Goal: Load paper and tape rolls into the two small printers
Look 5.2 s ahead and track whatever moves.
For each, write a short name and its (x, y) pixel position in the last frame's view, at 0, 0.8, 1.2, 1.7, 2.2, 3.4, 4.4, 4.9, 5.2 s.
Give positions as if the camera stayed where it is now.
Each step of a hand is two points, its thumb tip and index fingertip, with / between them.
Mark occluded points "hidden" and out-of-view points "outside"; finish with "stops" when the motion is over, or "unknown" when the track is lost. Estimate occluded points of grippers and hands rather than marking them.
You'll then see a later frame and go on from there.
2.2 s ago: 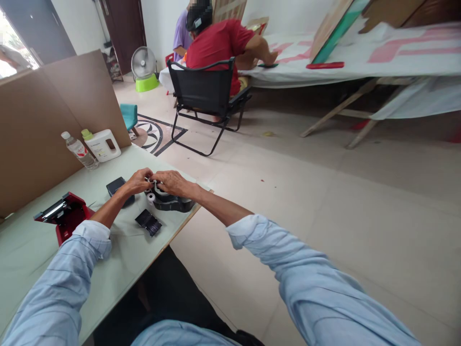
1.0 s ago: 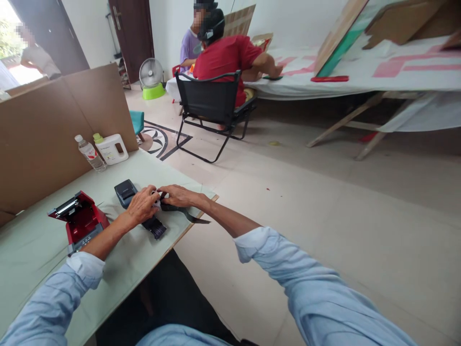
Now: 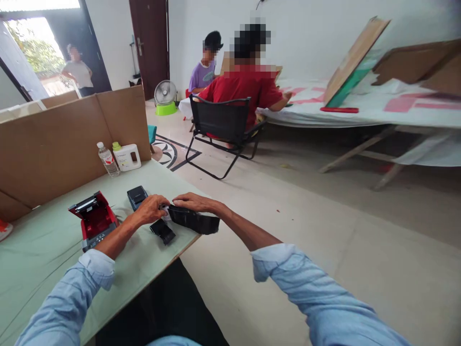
white paper roll with dark tail: (166, 213) (170, 214) (172, 212) (173, 212) (174, 213) (177, 224) (121, 313) (109, 306) (105, 303)
left hand: (164, 213)/(171, 207) (161, 210)/(168, 209) (163, 209)/(170, 205) (163, 211)/(170, 206) (160, 220)/(169, 204) (168, 236)/(173, 219) outside/(104, 307) outside/(82, 326) outside/(77, 323)

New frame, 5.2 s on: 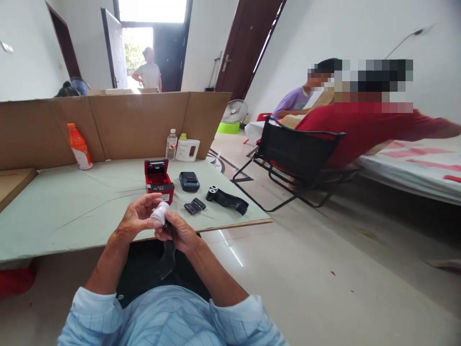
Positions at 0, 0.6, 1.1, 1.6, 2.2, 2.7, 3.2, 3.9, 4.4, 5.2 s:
white paper roll with dark tail: (160, 213) (164, 209) (167, 210) (170, 210) (170, 216) (176, 211) (175, 213) (176, 210) stops
left hand: (160, 226)/(162, 197) (167, 222)/(169, 191) (172, 226)/(177, 192) (174, 222)/(178, 191) (172, 228)/(184, 200) (178, 225)/(178, 189) (177, 224)/(179, 190) (178, 222)/(181, 187) (174, 223)/(181, 187) (176, 216)/(177, 184)
right hand: (165, 211)/(158, 223) (167, 206)/(163, 218) (171, 209)/(166, 220) (173, 208)/(169, 220) (173, 214)/(170, 224) (183, 207)/(172, 219) (181, 209)/(173, 223) (182, 205)/(172, 218) (179, 206)/(172, 218) (185, 208)/(170, 214)

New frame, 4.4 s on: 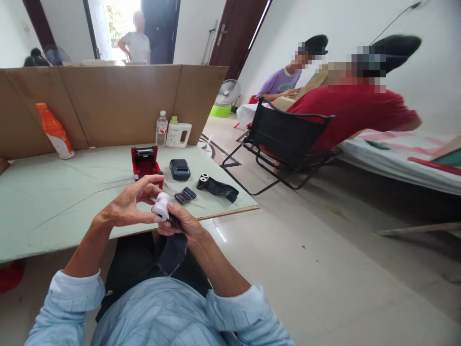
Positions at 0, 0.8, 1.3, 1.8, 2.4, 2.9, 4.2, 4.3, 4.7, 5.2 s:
white paper roll with dark tail: (161, 207) (164, 206) (162, 203) (165, 198) (163, 202) (160, 202) (166, 206) (166, 207) (170, 207) (165, 209)
left hand: (160, 223)/(168, 181) (163, 215)/(164, 179) (161, 212)/(164, 181) (164, 208)/(171, 176) (160, 213)/(174, 186) (156, 212)/(172, 186) (160, 216)/(177, 191) (160, 216)/(177, 189) (169, 222)/(175, 186) (159, 216)/(183, 199)
right hand: (166, 203)/(159, 215) (172, 206)/(157, 211) (171, 205)/(157, 210) (169, 197)/(161, 206) (167, 200)/(161, 209) (165, 205)/(159, 209) (170, 208)/(165, 212) (171, 208)/(165, 211) (175, 207)/(165, 210) (168, 209)/(164, 213)

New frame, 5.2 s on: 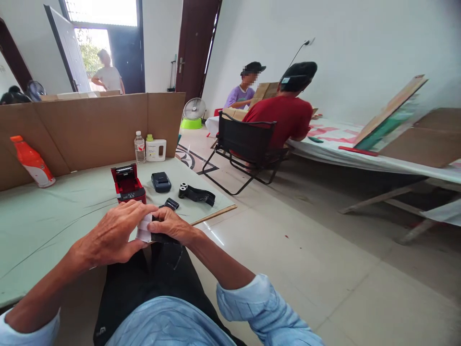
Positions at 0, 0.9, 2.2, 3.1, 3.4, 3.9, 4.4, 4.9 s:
white paper roll with dark tail: (145, 228) (150, 217) (147, 226) (152, 220) stops
left hand: (141, 235)/(160, 215) (155, 234)/(148, 200) (145, 240)/(160, 213) (158, 239)/(151, 199) (151, 236)/(154, 197) (153, 233)/(157, 200) (147, 237)/(159, 220) (152, 235)/(151, 205)
right hand: (147, 227)/(147, 231) (156, 214)/(151, 224) (151, 223)/(148, 230) (159, 212)/(149, 224) (155, 209)/(151, 225) (155, 209)/(148, 223) (147, 223)/(150, 228) (152, 211)/(149, 225)

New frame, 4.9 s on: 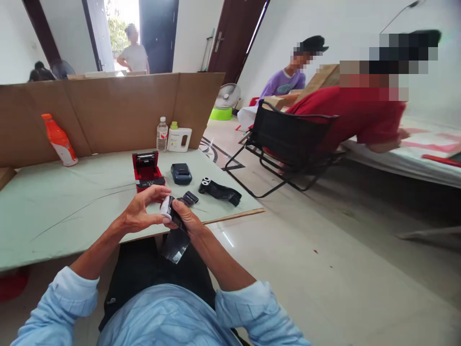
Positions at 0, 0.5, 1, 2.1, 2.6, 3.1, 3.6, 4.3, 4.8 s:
white paper roll with dark tail: (168, 208) (160, 205) (162, 209) (157, 190) (154, 182) (153, 184) (151, 187) (149, 184) hidden
left hand: (169, 222)/(171, 193) (163, 213)/(165, 202) (154, 212)/(164, 203) (149, 188)/(158, 184) (145, 177)/(152, 175) (144, 179)/(152, 179) (136, 173)/(142, 172) (134, 181)/(142, 170) (143, 194)/(142, 178)
right hand: (172, 199)/(165, 212) (166, 200)/(158, 206) (164, 202)/(160, 209) (164, 190)/(156, 182) (162, 177)/(155, 179) (161, 178)/(154, 179) (158, 184)/(149, 181) (159, 191)/(151, 188) (155, 194)/(159, 174)

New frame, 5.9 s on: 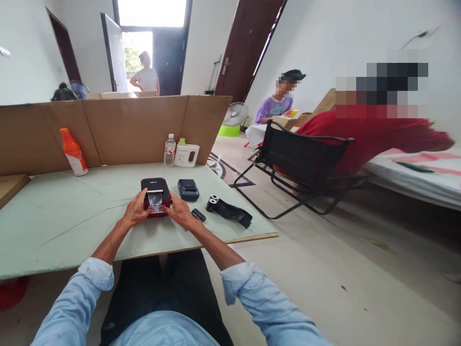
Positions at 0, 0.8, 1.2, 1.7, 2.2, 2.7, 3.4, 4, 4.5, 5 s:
red and black printer: (156, 196) (124, 202) (121, 201) (116, 196) stops
left hand: (152, 209)/(148, 189) (121, 216)/(111, 194) (120, 213)/(107, 192) (113, 209)/(96, 190) (152, 240)/(156, 230) (168, 218)/(171, 205) (192, 224)/(198, 209) (190, 216)/(204, 211) (178, 210)/(191, 196) unknown
right hand: (162, 207)/(161, 192) (131, 215)/(133, 196) (128, 215)/(131, 195) (132, 213)/(132, 198) (187, 217)/(192, 206) (190, 215)/(197, 201) (216, 201)/(221, 191) (226, 204)/(224, 199) (195, 193)/(199, 182) (188, 189)/(194, 187)

